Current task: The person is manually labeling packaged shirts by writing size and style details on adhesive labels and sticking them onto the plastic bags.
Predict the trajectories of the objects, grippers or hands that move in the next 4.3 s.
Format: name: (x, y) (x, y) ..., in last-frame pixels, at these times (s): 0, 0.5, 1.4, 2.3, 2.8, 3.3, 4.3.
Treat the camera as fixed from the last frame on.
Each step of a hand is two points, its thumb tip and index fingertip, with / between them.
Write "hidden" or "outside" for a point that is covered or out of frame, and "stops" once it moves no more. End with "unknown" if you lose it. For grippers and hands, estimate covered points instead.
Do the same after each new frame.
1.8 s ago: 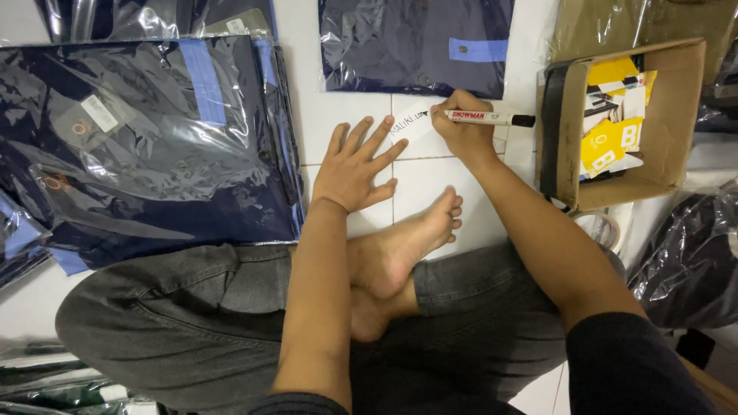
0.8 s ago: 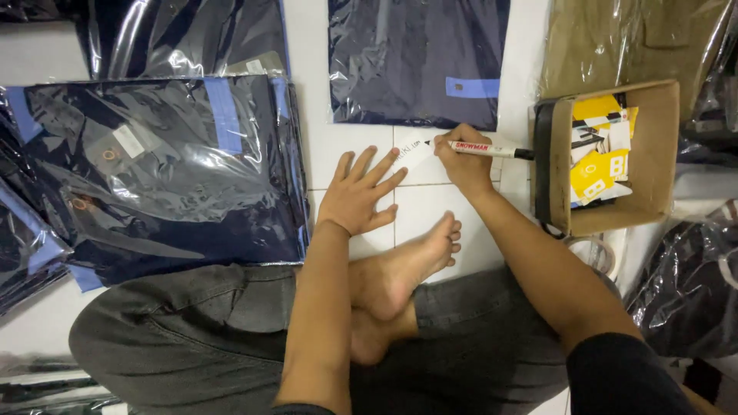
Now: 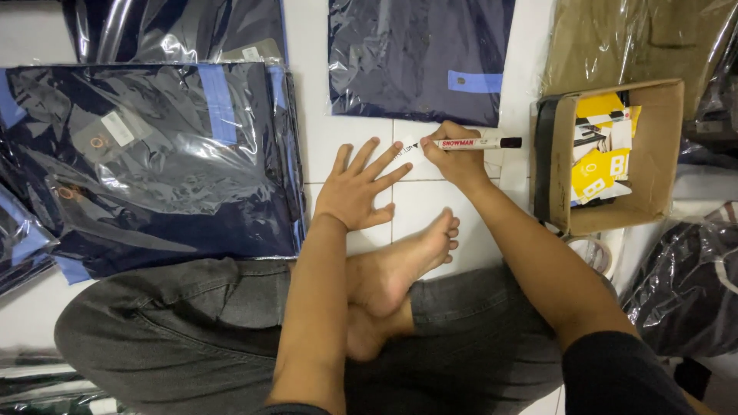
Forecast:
white marker with black cap: (470, 144) (468, 146) (468, 146) (553, 186) (424, 192) (473, 191) (460, 154)
left hand: (390, 206)/(410, 163) (391, 208)/(409, 164) (392, 209)/(410, 165) (394, 209)/(416, 166) (393, 228)/(404, 182) (392, 216)/(397, 168) (386, 208)/(394, 168)
right hand: (424, 146)/(434, 147) (423, 145)/(434, 148) (423, 145)/(435, 150) (534, 142)/(518, 120) (432, 172)/(419, 164) (453, 147)/(446, 146) (421, 155)/(426, 156)

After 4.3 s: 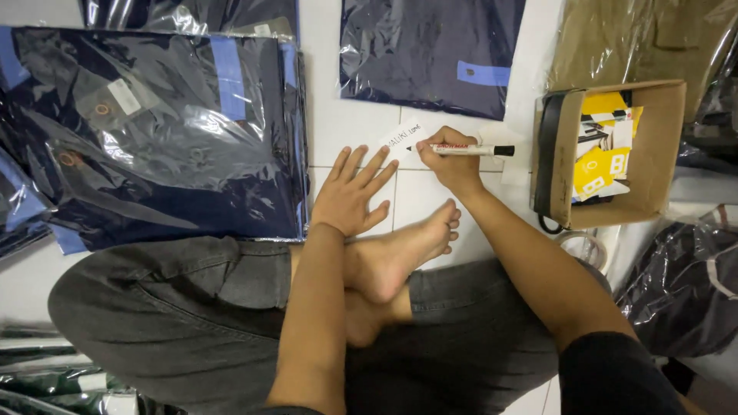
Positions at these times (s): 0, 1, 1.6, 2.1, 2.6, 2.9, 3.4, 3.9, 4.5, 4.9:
white marker with black cap: (464, 150) (458, 152) (454, 150) (459, 153) (459, 150) (462, 152) (468, 147) (566, 181) (511, 206) (470, 203)
left hand: (387, 201)/(397, 161) (386, 202)/(397, 161) (386, 203)/(397, 161) (386, 203)/(395, 162) (386, 202)/(397, 162) (386, 202)/(397, 162) (388, 201)/(398, 160) (388, 205)/(398, 167) (394, 217)/(388, 173) (422, 222)/(420, 193)
right hand: (424, 149)/(430, 149) (416, 152)/(427, 159) (415, 148)/(425, 156) (420, 151)/(431, 158) (419, 146)/(429, 153) (420, 150)/(431, 157) (428, 142)/(435, 150) (535, 131)/(523, 130) (498, 185)/(507, 173) (454, 185)/(474, 178)

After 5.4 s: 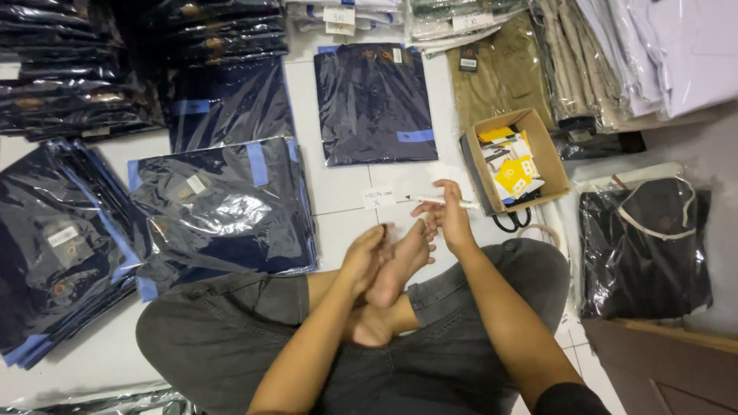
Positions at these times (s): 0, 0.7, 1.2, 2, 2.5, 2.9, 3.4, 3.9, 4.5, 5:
white marker with black cap: (442, 201) (413, 224) (411, 227) (370, 238) (384, 237) (380, 230) stops
roll of masking tape: (539, 237) (539, 237) (539, 237) (539, 237) (558, 234) (472, 247) (438, 252) (423, 267) (408, 269) (404, 271)
left hand: (383, 229)/(391, 226) (371, 224)/(380, 219) (383, 235)/(383, 228) (355, 229)/(347, 229) (365, 227)/(348, 227) (437, 254)/(427, 222) (431, 263)/(422, 217) (402, 247)/(405, 242) (392, 247)/(392, 243) (414, 280)/(399, 248)
right hand: (450, 186)/(436, 184) (412, 226)/(405, 222) (406, 234)/(398, 225) (561, 225)/(559, 214) (572, 255)/(560, 249) (483, 264)/(483, 269) (456, 266)/(447, 273) (450, 274)/(436, 281) (410, 286)/(425, 299) (411, 291)/(417, 265)

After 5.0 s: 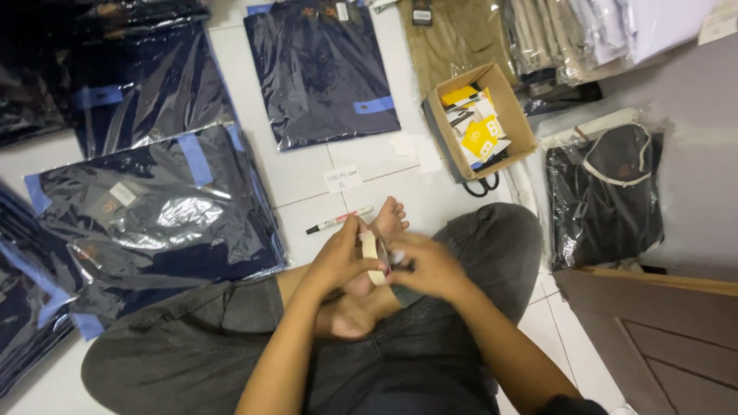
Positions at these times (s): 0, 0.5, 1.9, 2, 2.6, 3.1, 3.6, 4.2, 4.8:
roll of masking tape: (375, 257) (370, 260) (385, 266) (384, 268) (393, 273) (396, 284) (398, 286) (372, 291) (372, 291)
black scissors: (480, 183) (480, 183) (502, 236) (472, 252) (439, 244) (432, 250) (432, 253) (439, 187) (427, 178)
small piece of masking tape: hidden hidden hidden hidden hidden (384, 260) (386, 261) (360, 246) (348, 212)
left hand: (385, 267)/(364, 235) (385, 274)/(363, 234) (373, 244)/(371, 247) (373, 246)/(374, 243) (375, 253)/(374, 245) (380, 259)/(378, 250) (382, 256)/(380, 254) (355, 251)/(359, 246) (338, 214)/(340, 211)
right hand: (384, 279)/(386, 249) (508, 146)/(507, 144) (516, 272)/(511, 234) (499, 285)/(481, 240) (460, 276)/(449, 230) (452, 283)/(443, 234) (452, 279)/(447, 241) (449, 196)/(464, 193) (363, 213)/(362, 206)

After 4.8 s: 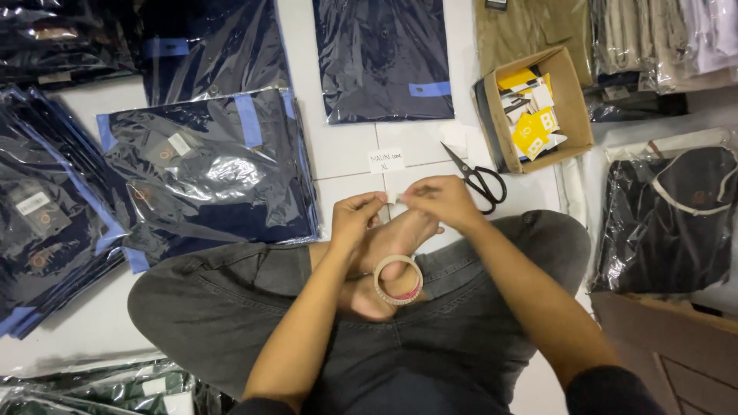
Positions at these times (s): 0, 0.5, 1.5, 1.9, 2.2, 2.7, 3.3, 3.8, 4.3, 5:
white handwritten paper label: (386, 160) (386, 160) (391, 158) (386, 184) (382, 180) (381, 181) (396, 123) stops
small piece of masking tape: (392, 198) (384, 153) (390, 143) (380, 168) (379, 167) (376, 164) (395, 106) stops
left hand: (382, 199)/(384, 196) (390, 196)/(378, 160) (387, 190)/(372, 157) (383, 179)/(373, 167) (375, 178)/(373, 174) (359, 177)/(365, 172) (364, 179)/(350, 151) stops
right hand: (408, 203)/(407, 195) (394, 157)/(393, 152) (391, 143)/(394, 139) (383, 172)/(385, 168) (388, 176)/(385, 153) (392, 177)/(393, 152) (407, 119)/(421, 112) (403, 120)/(401, 109) (395, 123)/(391, 103) (386, 124)/(390, 101)

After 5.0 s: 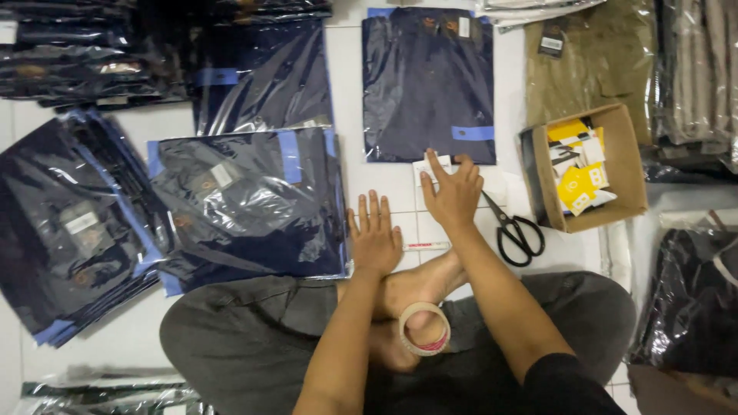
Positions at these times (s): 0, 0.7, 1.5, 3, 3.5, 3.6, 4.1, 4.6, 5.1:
navy shirt in clear plastic bag: (261, 76) (261, 76) (252, 81) (435, 249) (420, 311) (413, 316) (411, 313) (445, 221) (428, 89)
left hand: (396, 228)/(382, 198) (399, 235)/(389, 212) (390, 227)/(381, 204) (381, 243)/(366, 228) (359, 228)/(357, 229) (353, 242)/(356, 244) (324, 268)/(350, 273) (382, 223)/(354, 176) (386, 162)/(367, 136)
right hand: (422, 174)/(428, 152) (324, 163)/(339, 151) (306, 103)/(310, 97) (508, 255)/(518, 227) (487, 247)/(458, 244) (471, 264)/(466, 241) (493, 247)/(487, 240) (521, 207)/(529, 185) (447, 156)/(453, 157)

